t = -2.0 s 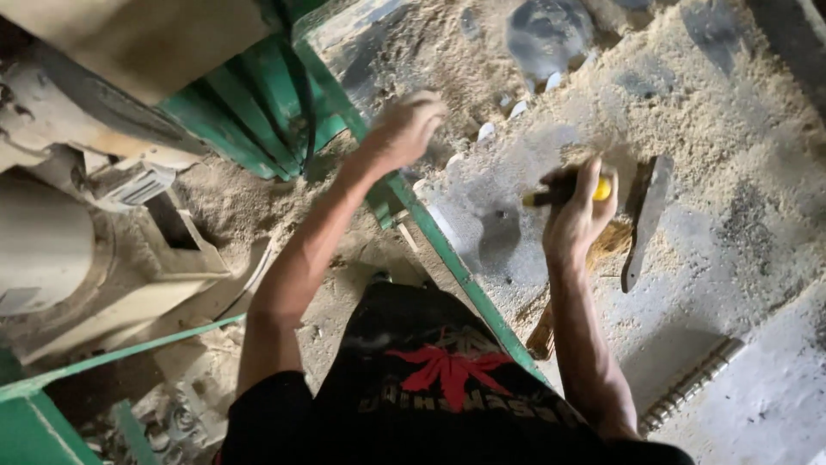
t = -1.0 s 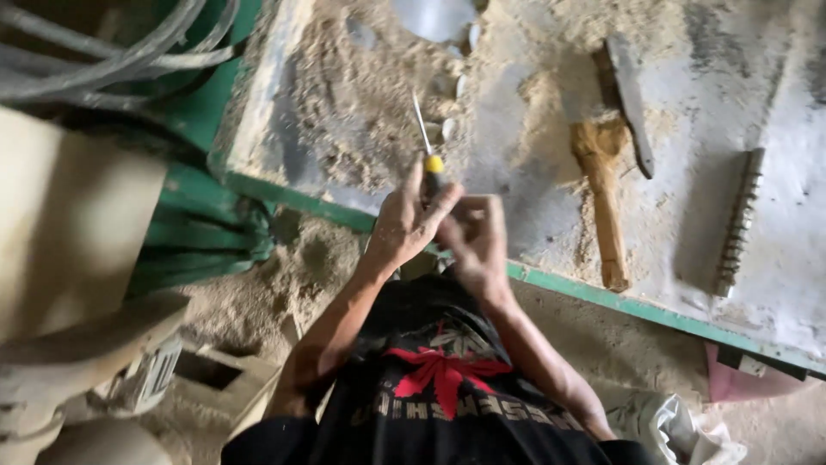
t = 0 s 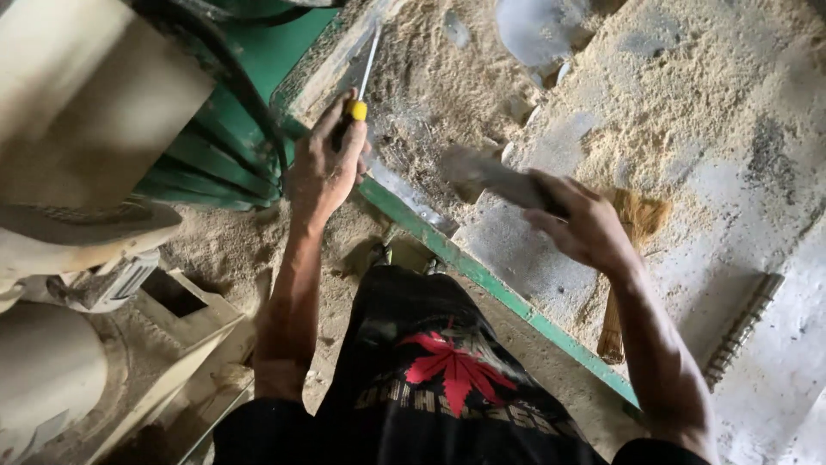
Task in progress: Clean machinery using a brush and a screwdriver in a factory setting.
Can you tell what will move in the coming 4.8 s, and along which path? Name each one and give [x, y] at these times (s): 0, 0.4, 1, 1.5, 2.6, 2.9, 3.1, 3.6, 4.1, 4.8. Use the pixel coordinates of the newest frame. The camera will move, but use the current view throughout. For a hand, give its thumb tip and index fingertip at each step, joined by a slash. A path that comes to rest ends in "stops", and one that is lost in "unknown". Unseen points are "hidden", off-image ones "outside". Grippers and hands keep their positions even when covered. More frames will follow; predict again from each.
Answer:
black and yellow screwdriver: [356, 111] [357, 111] [357, 113] [357, 110] [417, 145] [429, 170] [441, 184] [464, 218] [464, 230] [451, 233]
dark flat-handled wire brush: [510, 183] [503, 117] [488, 114] [449, 135] [561, 215] [558, 213] [566, 222] stops
left hand: [356, 125]/[346, 91] [351, 125]/[346, 95] [356, 125]/[347, 92] [355, 122]/[348, 93] [411, 167]/[424, 133] [430, 195]/[440, 160] [444, 204]/[451, 166] [449, 224]/[466, 187] [448, 239]/[478, 213] [440, 248]/[477, 220]
right hand: [537, 205]/[532, 176] [512, 151]/[509, 138] [500, 135]/[504, 122] [468, 159]/[462, 130] [562, 248]/[587, 229] [543, 230]/[577, 201] [441, 249]/[463, 189] [456, 238]/[474, 203] [451, 263]/[479, 229] [450, 256]/[467, 236]

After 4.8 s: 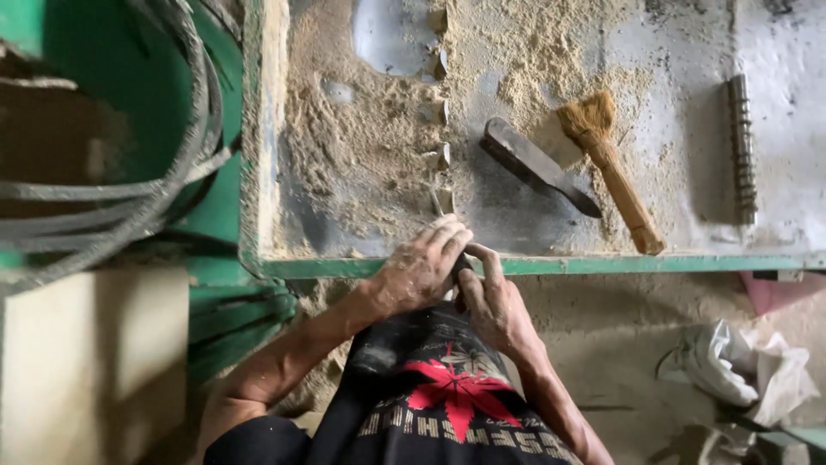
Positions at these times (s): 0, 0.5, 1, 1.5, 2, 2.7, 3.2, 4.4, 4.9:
black and yellow screwdriver: [456, 254] [453, 289] [459, 296] [443, 260] [460, 296] [454, 282] [439, 235] [435, 231] [451, 301]
left hand: [456, 271]/[467, 230] [449, 293]/[461, 261] [454, 292]/[464, 259] [440, 255]/[452, 223] [452, 299]/[467, 249] [450, 277]/[459, 238] [444, 244]/[445, 194] [435, 248]/[437, 206] [444, 297]/[457, 260]
right hand: [468, 275]/[470, 246] [446, 313]/[463, 277] [446, 310]/[461, 283] [431, 272]/[446, 250] [443, 305]/[459, 276] [439, 292]/[455, 269] [429, 248]/[443, 227] [419, 253]/[434, 239] [437, 309]/[453, 290]

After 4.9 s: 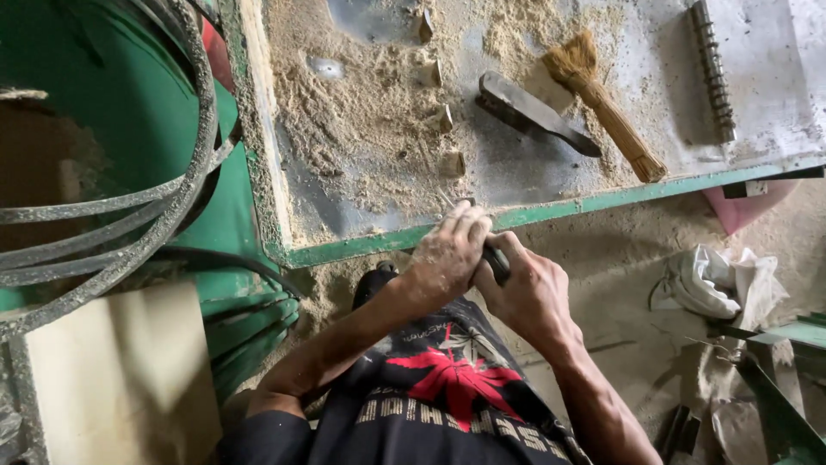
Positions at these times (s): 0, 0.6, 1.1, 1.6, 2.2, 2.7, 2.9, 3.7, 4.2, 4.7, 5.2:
black and yellow screwdriver: [487, 253] [449, 190] [487, 237] [466, 216] [469, 220] [459, 214] [458, 209] [447, 188] [448, 187] [459, 211] [434, 164]
left hand: [474, 253]/[482, 214] [449, 215]/[451, 160] [478, 242]/[478, 199] [460, 221]/[463, 183] [450, 228]/[471, 186] [454, 247]/[462, 209] [453, 245]/[463, 207] [458, 189]/[456, 153] [455, 196]/[462, 159] [451, 222]/[462, 189] [438, 179]/[445, 150]
right hand: [479, 261]/[490, 240] [441, 203]/[454, 187] [479, 248]/[490, 227] [460, 224]/[470, 213] [465, 236]/[477, 214] [446, 261]/[445, 247] [443, 264]/[435, 257] [437, 203]/[442, 223] [437, 200]/[438, 218] [451, 230]/[454, 247] [425, 182]/[428, 201]

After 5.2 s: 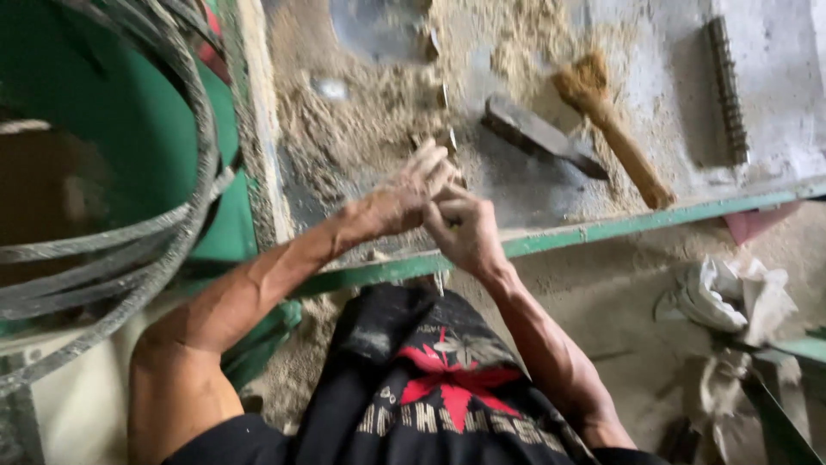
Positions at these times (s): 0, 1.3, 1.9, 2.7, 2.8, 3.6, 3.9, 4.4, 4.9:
black and yellow screwdriver: [439, 189] [452, 222] [463, 238] [450, 197] [455, 218] [458, 210] [472, 259] [448, 194] [455, 227]
left hand: [443, 201]/[451, 172] [457, 227]/[467, 190] [462, 246]/[478, 209] [453, 208]/[467, 182] [461, 231]/[474, 196] [463, 231]/[475, 197] [474, 261]/[488, 241] [455, 210]/[468, 186] [468, 237]/[474, 220]
right hand: [430, 210]/[432, 228] [447, 240]/[450, 259] [453, 262]/[460, 280] [443, 216]/[443, 235] [448, 240]/[449, 258] [446, 234]/[451, 247] [464, 284]/[470, 301] [440, 215]/[442, 232] [448, 241]/[449, 257]

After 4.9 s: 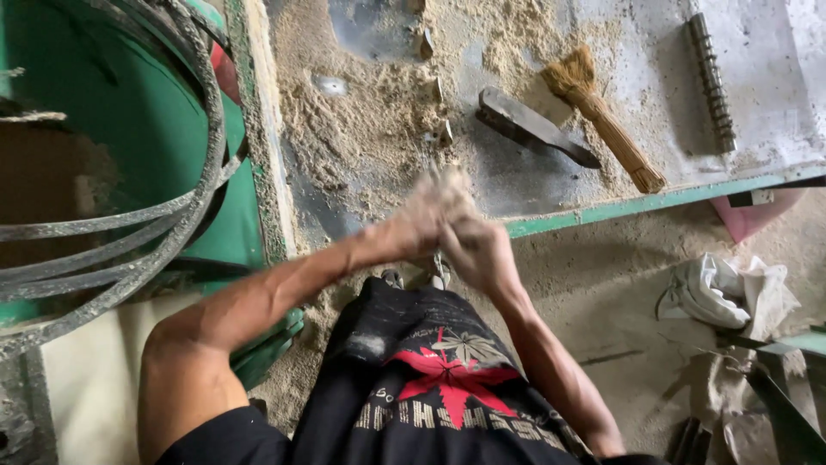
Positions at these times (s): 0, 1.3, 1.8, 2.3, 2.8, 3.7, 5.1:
black and yellow screwdriver: [452, 211] [459, 241] [458, 218] [459, 221] [470, 246] [459, 210] [475, 257]
left hand: [465, 222]/[471, 204] [441, 252]/[469, 207] [455, 240]/[478, 207] [446, 242]/[476, 195] [459, 267]/[480, 216] [455, 253]/[477, 187] [465, 279]/[482, 226]
right hand: [446, 224]/[447, 240] [448, 261]/[449, 276] [453, 239]/[453, 253] [453, 243]/[455, 258] [461, 271]/[459, 279] [454, 234]/[457, 247] [467, 280]/[466, 288]

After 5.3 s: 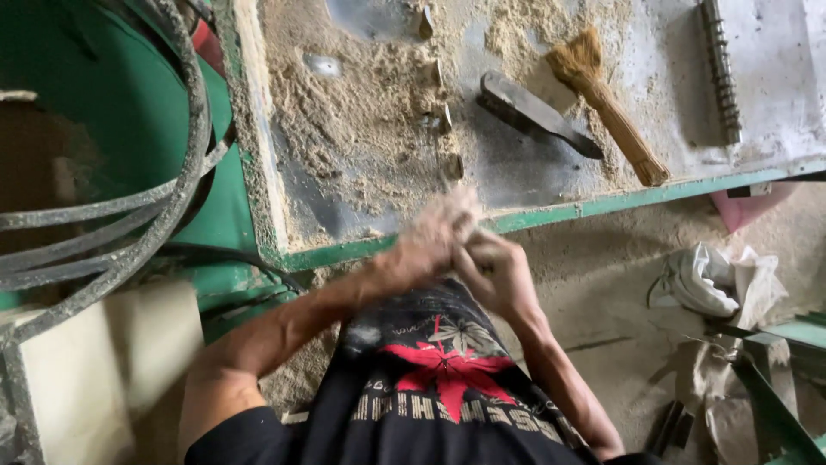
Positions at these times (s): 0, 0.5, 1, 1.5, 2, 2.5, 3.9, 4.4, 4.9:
black and yellow screwdriver: [466, 232] [470, 229] [463, 202] [461, 196] [464, 217] [462, 185] [454, 178] [483, 222] [510, 176]
left hand: [459, 245]/[482, 198] [462, 261]/[481, 204] [462, 245]/[482, 182] [471, 257]/[479, 181] [463, 257]/[478, 189] [459, 241]/[474, 168] [452, 228]/[472, 160] [500, 261]/[484, 189] [525, 214]/[493, 166]
right hand: [457, 249]/[461, 259] [464, 254]/[464, 267] [453, 224]/[454, 238] [450, 212]/[453, 227] [456, 238]/[456, 254] [452, 209]/[447, 224] [447, 205]/[446, 219] [480, 240]/[475, 243] [525, 218]/[536, 224]

